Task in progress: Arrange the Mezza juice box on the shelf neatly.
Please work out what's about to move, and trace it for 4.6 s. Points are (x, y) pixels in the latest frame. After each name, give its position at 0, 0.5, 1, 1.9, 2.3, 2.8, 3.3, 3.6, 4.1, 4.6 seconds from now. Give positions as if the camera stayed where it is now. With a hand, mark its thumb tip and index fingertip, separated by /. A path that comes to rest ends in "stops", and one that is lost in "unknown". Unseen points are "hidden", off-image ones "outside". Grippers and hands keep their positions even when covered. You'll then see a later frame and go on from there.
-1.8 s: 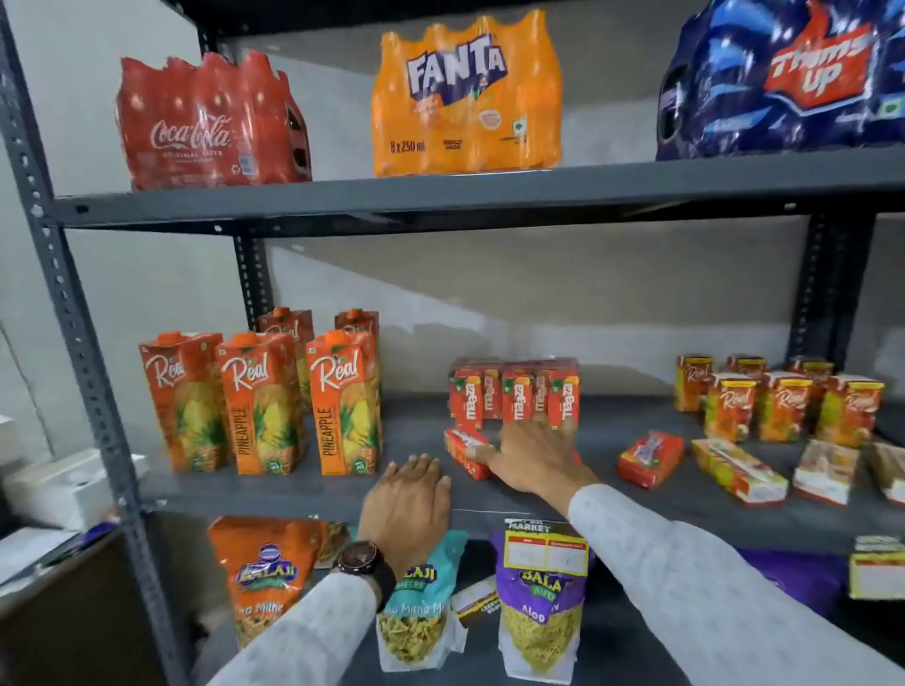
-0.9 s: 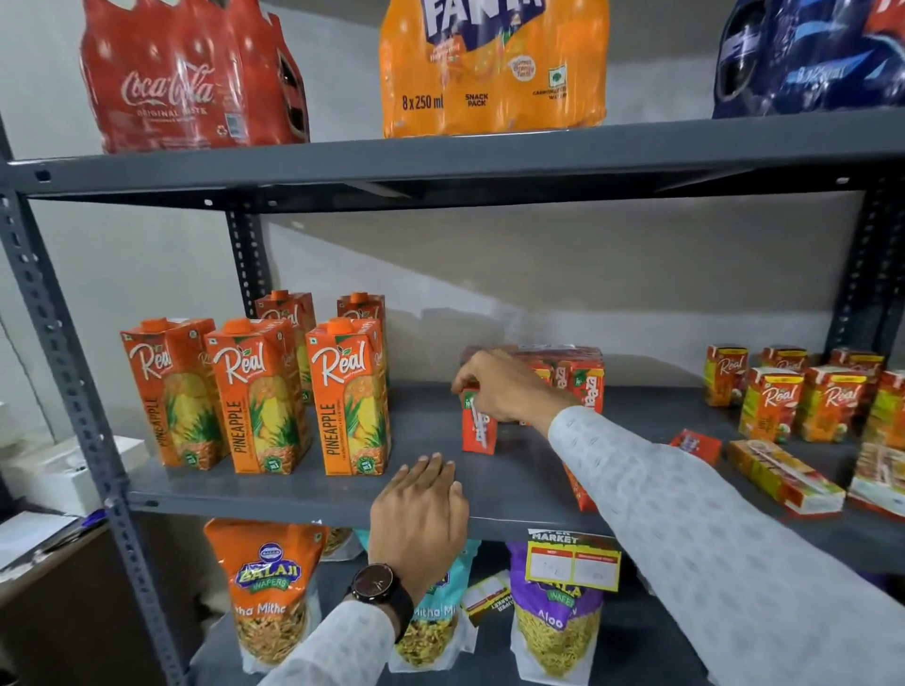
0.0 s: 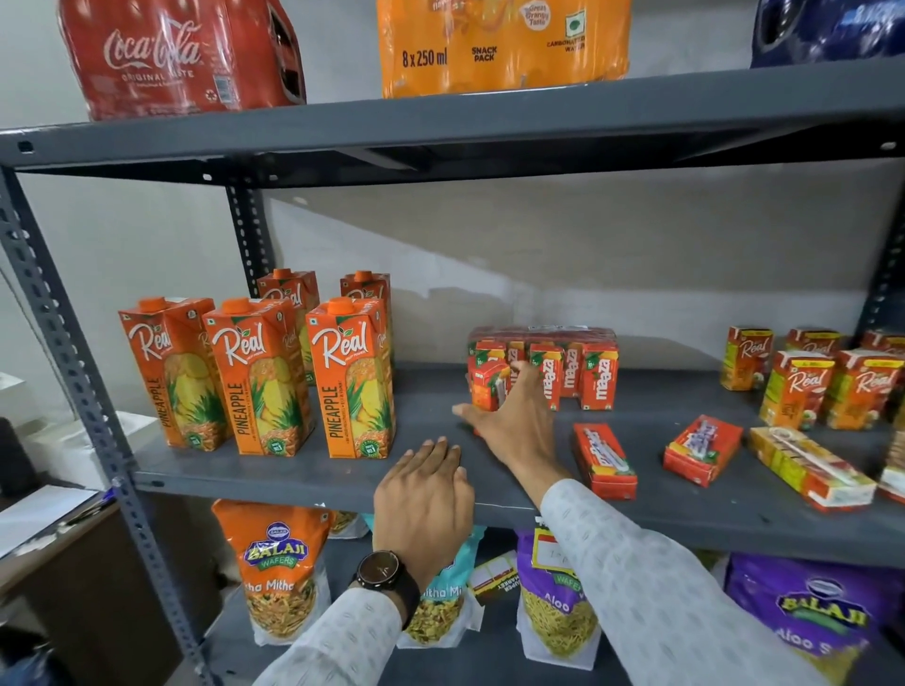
small red Maaza juice box: (604, 460) (604, 460) (604, 460) (565, 412) (554, 401) (552, 400) (550, 401) (543, 400) stops
left hand: (456, 473)/(453, 458) (455, 472)/(453, 457) (457, 472)/(453, 457) (457, 475)/(453, 458) (458, 473)/(453, 458) (457, 475)/(453, 459) (457, 474)/(453, 457) (456, 474)/(452, 457) (458, 474)/(451, 454) (539, 480)/(527, 460)
right hand: (459, 406)/(511, 365) (470, 407)/(502, 368) (486, 404)/(506, 363) (551, 441)/(572, 401) (521, 398)/(567, 393) (515, 404)/(567, 371) (525, 406)/(562, 379) (531, 408)/(556, 381) (557, 405)/(565, 375) (716, 460)/(667, 429)

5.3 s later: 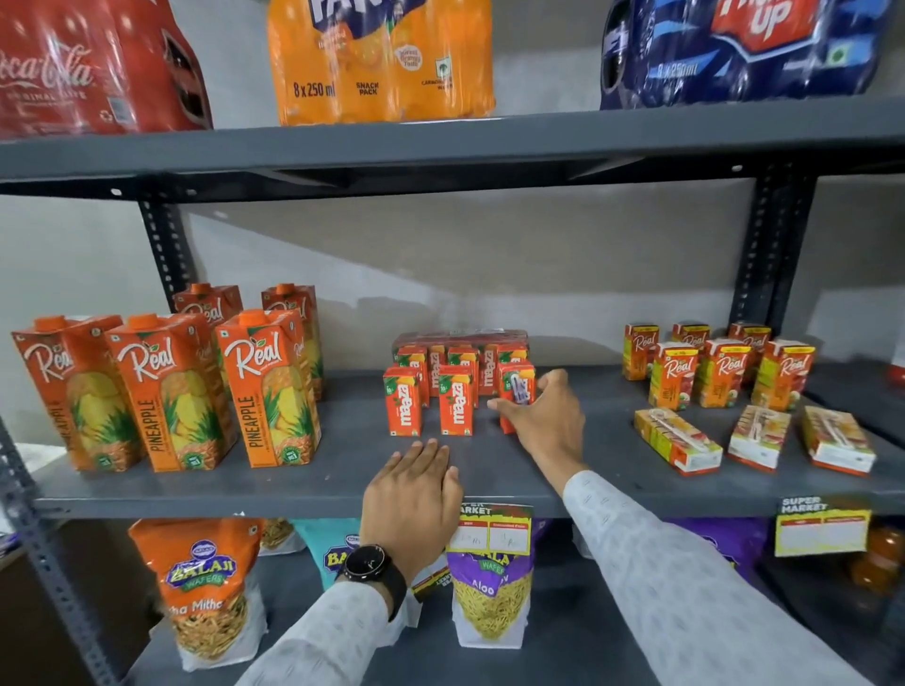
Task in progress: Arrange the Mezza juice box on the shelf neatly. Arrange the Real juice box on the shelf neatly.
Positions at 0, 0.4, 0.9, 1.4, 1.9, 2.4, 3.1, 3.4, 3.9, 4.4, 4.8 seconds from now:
small orange Real juice box: (837, 438) (837, 438) (837, 438) (837, 438) (837, 438) (830, 424) (821, 405) (833, 396) (829, 395) (824, 394) (820, 395)
left hand: (449, 471)/(443, 454) (449, 471)/(444, 458) (449, 470)/(444, 455) (450, 471)/(444, 454) (447, 471)/(441, 457) (630, 461)/(607, 436) (638, 461)/(613, 436) (641, 461)/(613, 438) (639, 458)/(610, 433) (644, 461)/(613, 436) (644, 463)/(611, 436)
right hand: (486, 397)/(534, 388) (485, 400)/(529, 380) (495, 399)/(524, 377) (511, 397)/(523, 374) (531, 439)/(541, 397) (823, 428)/(785, 401) (832, 437)/(830, 393) (797, 387)/(851, 384) (798, 406)/(845, 388) (795, 401)/(853, 381) (808, 405)/(845, 386)

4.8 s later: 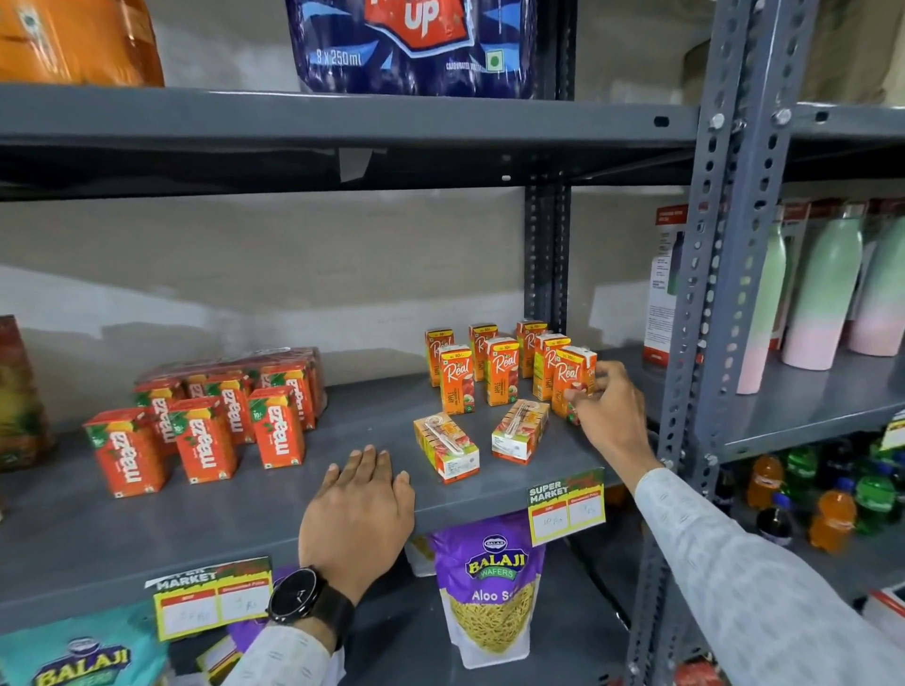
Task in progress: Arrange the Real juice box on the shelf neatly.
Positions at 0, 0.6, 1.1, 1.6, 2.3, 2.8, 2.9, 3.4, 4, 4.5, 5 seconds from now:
small orange Real juice box: (520, 430) (520, 430) (520, 430) (520, 430) (518, 384) (523, 390) (524, 390) (522, 388) (527, 385) stops
small orange Real juice box: (447, 446) (447, 446) (447, 446) (447, 446) (447, 446) (447, 446) (447, 446) (447, 446) (447, 446) (447, 446) (441, 400)
right hand: (563, 392)/(587, 371) (548, 388)/(601, 379) (561, 390)/(595, 382) (578, 386)/(581, 363) (494, 395)/(529, 365) (500, 396)/(539, 360) (493, 393)/(542, 358) (510, 397)/(543, 361) (502, 401)/(546, 369) (503, 414)/(476, 385) (421, 428)/(456, 390)

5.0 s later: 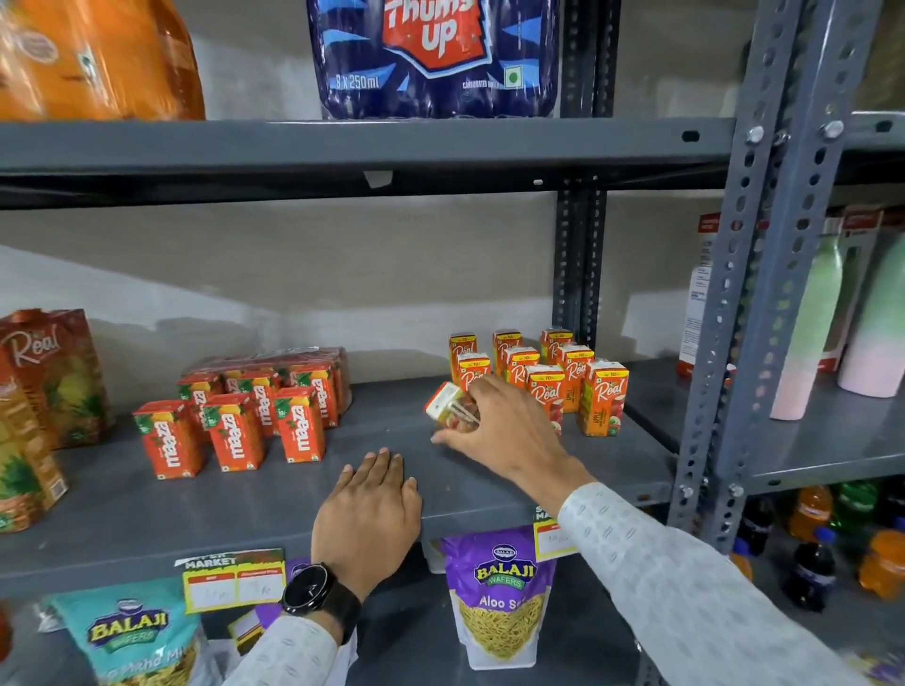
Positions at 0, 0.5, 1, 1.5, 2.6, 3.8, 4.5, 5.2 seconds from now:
small orange Real juice box: (604, 397) (604, 397) (604, 397) (604, 397) (604, 397) (604, 398) (572, 402) (575, 402)
small orange Real juice box: (454, 409) (477, 405) (476, 402) (475, 401) (477, 402) (484, 408) (507, 406) (507, 405)
left hand: (406, 483)/(397, 455) (405, 483)/(396, 458) (407, 482)/(397, 456) (409, 482)/(399, 455) (406, 482)/(396, 462) (482, 433)/(449, 396) (509, 423)/(500, 400) (511, 417)/(501, 397)
right hand: (432, 437)/(470, 400) (449, 402)/(501, 390) (444, 411)/(502, 374) (452, 415)/(502, 367) (456, 420)/(500, 367) (601, 397)/(644, 356) (575, 400)/(579, 382) (577, 399)/(579, 381)

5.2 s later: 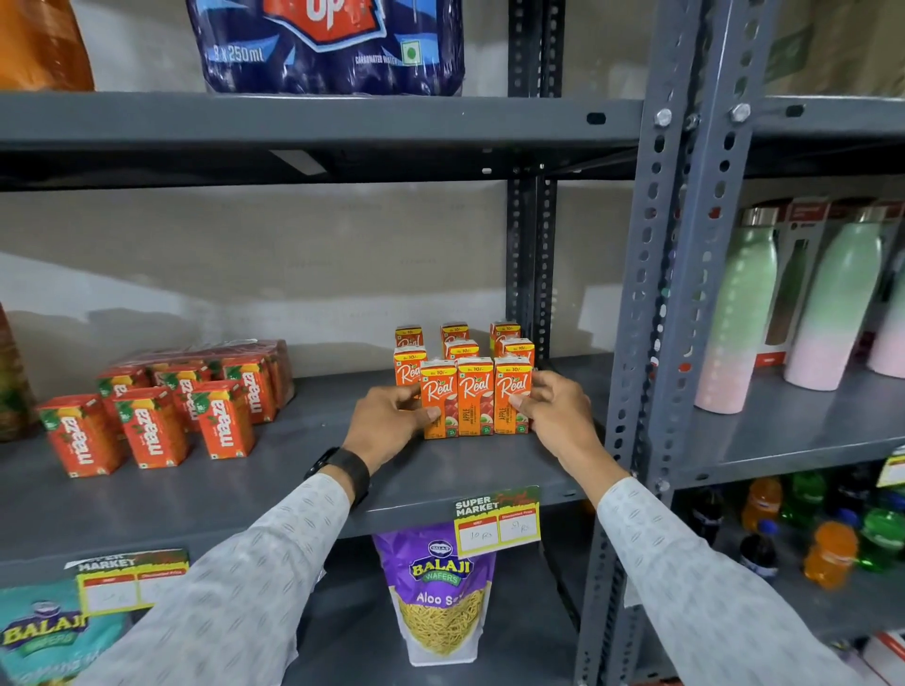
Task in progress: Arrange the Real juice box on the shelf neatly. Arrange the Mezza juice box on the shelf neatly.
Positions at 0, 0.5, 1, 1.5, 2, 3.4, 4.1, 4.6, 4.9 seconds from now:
small red Maaza juice box: (81, 436) (81, 436) (81, 436) (81, 436) (81, 436) (81, 436) (72, 433) (119, 431) (134, 431)
small orange Real juice box: (512, 396) (510, 403) (511, 432) (512, 434) (509, 430) (514, 427) (530, 427) stops
small orange Real juice box: (475, 397) (473, 406) (469, 437) stops
small orange Real juice box: (440, 399) (436, 408) (425, 441) (423, 443) (423, 438) stops
left hand: (440, 412)/(434, 391) (439, 420)/(430, 402) (428, 457)/(419, 438) (453, 468)/(426, 442) (461, 458)/(417, 427) (439, 465)/(394, 412) (67, 452)/(57, 408) (77, 441)/(82, 409) (92, 441)/(95, 411)
right hand: (512, 393)/(517, 375) (506, 400)/(512, 380) (509, 431)/(515, 410) (501, 448)/(517, 412) (497, 446)/(515, 408) (507, 435)/(548, 377) (199, 429)/(213, 387) (215, 429)/(235, 398) (210, 432)/(223, 399)

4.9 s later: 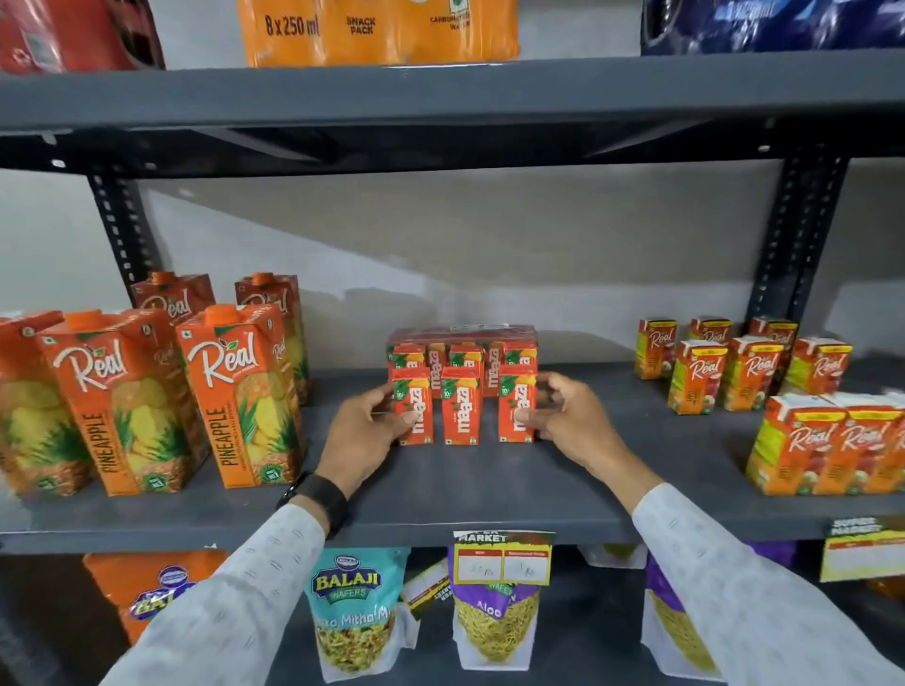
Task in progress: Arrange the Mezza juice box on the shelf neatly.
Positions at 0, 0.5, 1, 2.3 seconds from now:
small red Maaza juice box: (412, 406) (422, 408) (423, 438) (421, 470)
small red Maaza juice box: (461, 406) (460, 408) (464, 435) (470, 463)
small red Maaza juice box: (516, 403) (497, 406) (506, 435) (518, 464)
left hand: (418, 414)/(405, 385) (429, 416)/(422, 400) (428, 443)/(426, 428) (427, 475)/(419, 447)
right hand: (514, 414)/(520, 383) (493, 415)/(501, 383) (502, 439)/(507, 408) (504, 475)/(524, 423)

